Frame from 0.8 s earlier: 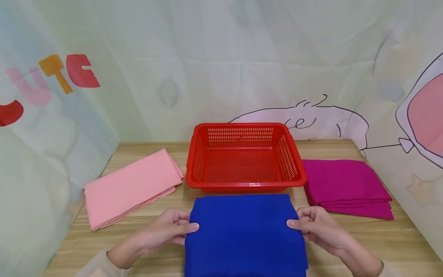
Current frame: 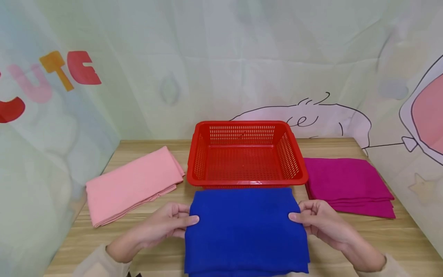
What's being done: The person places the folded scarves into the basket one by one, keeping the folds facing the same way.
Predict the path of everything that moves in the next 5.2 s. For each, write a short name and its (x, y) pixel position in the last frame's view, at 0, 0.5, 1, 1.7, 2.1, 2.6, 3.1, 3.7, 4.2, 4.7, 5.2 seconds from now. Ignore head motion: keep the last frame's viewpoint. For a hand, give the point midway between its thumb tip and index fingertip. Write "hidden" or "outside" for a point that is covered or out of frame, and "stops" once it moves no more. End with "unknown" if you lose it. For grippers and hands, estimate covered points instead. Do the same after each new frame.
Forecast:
folded blue scarf: (246, 229) (245, 226) (246, 222) (247, 210) (247, 200) (246, 189) (246, 181) (247, 171) (247, 164) (245, 154) (245, 148)
left hand: (194, 218) (193, 213) (192, 208) (193, 196) (193, 185) (193, 176) (194, 168) (194, 159) (195, 153) (195, 144) (197, 137)
right hand: (289, 215) (288, 213) (287, 207) (287, 196) (286, 186) (284, 174) (283, 167) (281, 157) (281, 151) (280, 142) (278, 134)

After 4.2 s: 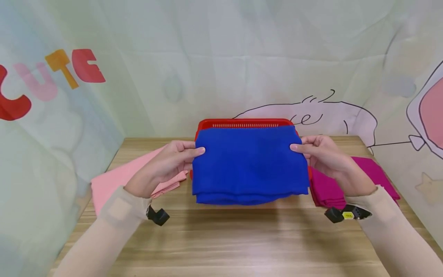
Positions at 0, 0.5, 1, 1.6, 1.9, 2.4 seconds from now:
folded blue scarf: (250, 162) (249, 153) (249, 146) (249, 139) (250, 138) (251, 136)
left hand: (198, 151) (198, 142) (200, 135) (202, 128) (203, 125) (206, 125)
right hand: (284, 149) (283, 140) (282, 132) (282, 126) (281, 123) (280, 122)

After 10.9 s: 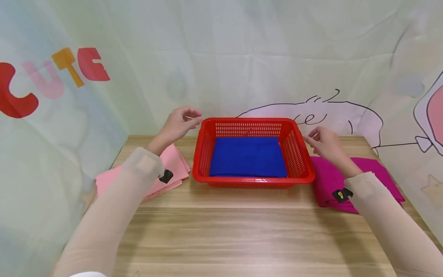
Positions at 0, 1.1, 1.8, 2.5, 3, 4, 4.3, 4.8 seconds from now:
folded light pink scarf: (148, 185) (148, 185) (148, 185) (148, 185) (139, 178) (142, 177) stops
left hand: (194, 118) (174, 145) (173, 171) (171, 180) (169, 179) (166, 174) stops
right hand: (298, 138) (295, 148) stops

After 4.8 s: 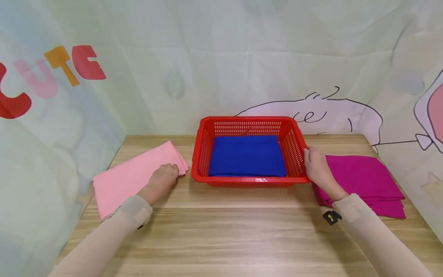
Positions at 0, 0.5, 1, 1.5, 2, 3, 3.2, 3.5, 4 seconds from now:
folded light pink scarf: (139, 178) (139, 179) (138, 180) (139, 182) (139, 183) (141, 186) stops
left hand: (166, 174) (165, 176) (163, 180) (162, 183) (161, 186) (161, 192) (161, 193) (161, 193) (161, 197)

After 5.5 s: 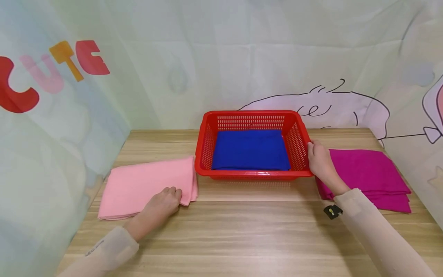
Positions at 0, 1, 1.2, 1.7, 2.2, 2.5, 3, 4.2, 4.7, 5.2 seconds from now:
folded light pink scarf: (149, 187) (150, 190) (150, 190) (151, 193) (151, 196) (152, 198) (154, 202) (158, 209) (159, 211) (161, 212)
left hand: (167, 196) (167, 201) (168, 203) (168, 206) (169, 209) (170, 213) (170, 217) (175, 227) (177, 230) (180, 230)

